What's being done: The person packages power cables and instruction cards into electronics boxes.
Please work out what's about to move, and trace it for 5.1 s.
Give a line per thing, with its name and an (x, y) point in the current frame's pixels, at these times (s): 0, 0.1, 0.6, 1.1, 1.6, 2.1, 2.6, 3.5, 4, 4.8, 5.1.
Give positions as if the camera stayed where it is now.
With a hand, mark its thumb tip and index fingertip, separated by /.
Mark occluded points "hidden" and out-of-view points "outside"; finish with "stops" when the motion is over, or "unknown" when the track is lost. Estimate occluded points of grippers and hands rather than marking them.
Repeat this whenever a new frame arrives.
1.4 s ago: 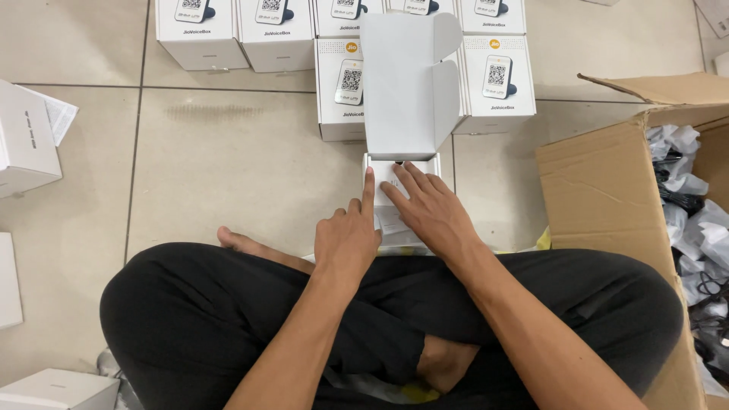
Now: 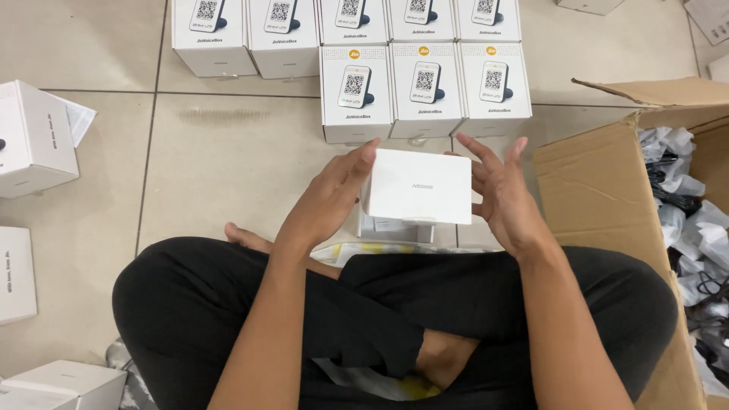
white JioVoiceBox box: (408, 196) (412, 197) (410, 201) (404, 197) (401, 197) (400, 192) (399, 191) (407, 184) (402, 183) (368, 203) (300, 191)
left hand: (361, 146)/(372, 142) (385, 170)/(370, 147) (396, 185)/(370, 153) (386, 189)/(361, 165) (378, 211)/(352, 192) (379, 217)/(352, 230) (380, 217)/(353, 234) (382, 187)/(367, 191) (378, 195)/(339, 151) (358, 238)/(328, 198) (306, 234)/(271, 188)
right hand: (522, 138)/(459, 137) (504, 159)/(456, 148) (458, 178)/(452, 159) (440, 195)/(444, 170) (424, 227)/(446, 224) (417, 225)/(437, 238) (416, 223)/(429, 240) (463, 176)/(449, 182) (429, 195)/(453, 148) (398, 251)/(403, 185) (335, 231)/(340, 176)

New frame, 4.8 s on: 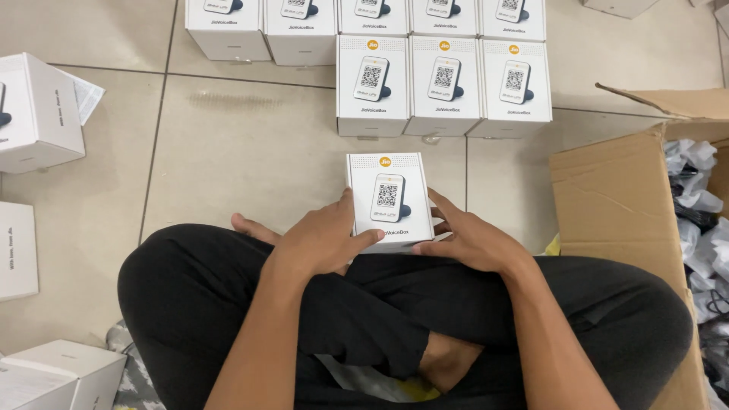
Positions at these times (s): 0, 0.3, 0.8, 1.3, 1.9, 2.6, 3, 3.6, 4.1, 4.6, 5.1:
white JioVoiceBox box: (388, 202) (320, 184) (276, 114) (288, 88) (292, 86) (295, 83) (304, 85) (303, 77) stops
left hand: (376, 236)/(346, 193) (323, 228)/(289, 179) (271, 167)/(252, 112) (265, 131)/(269, 85) (297, 139)/(282, 79) (338, 134)/(289, 122) (326, 118)/(288, 112) (325, 115)/(286, 118) (367, 121)/(345, 121) (383, 139)/(372, 139) (371, 193)/(333, 150)
right hand: (415, 252)/(424, 186) (352, 227)/(360, 172) (319, 204)/(322, 178) (317, 203)/(320, 185) (331, 208)/(331, 188) (498, 128)/(526, 106) (530, 124)/(555, 113) (531, 125)/(550, 112) (528, 127)/(549, 113) (454, 156)/(473, 123) (419, 183)/(425, 147)

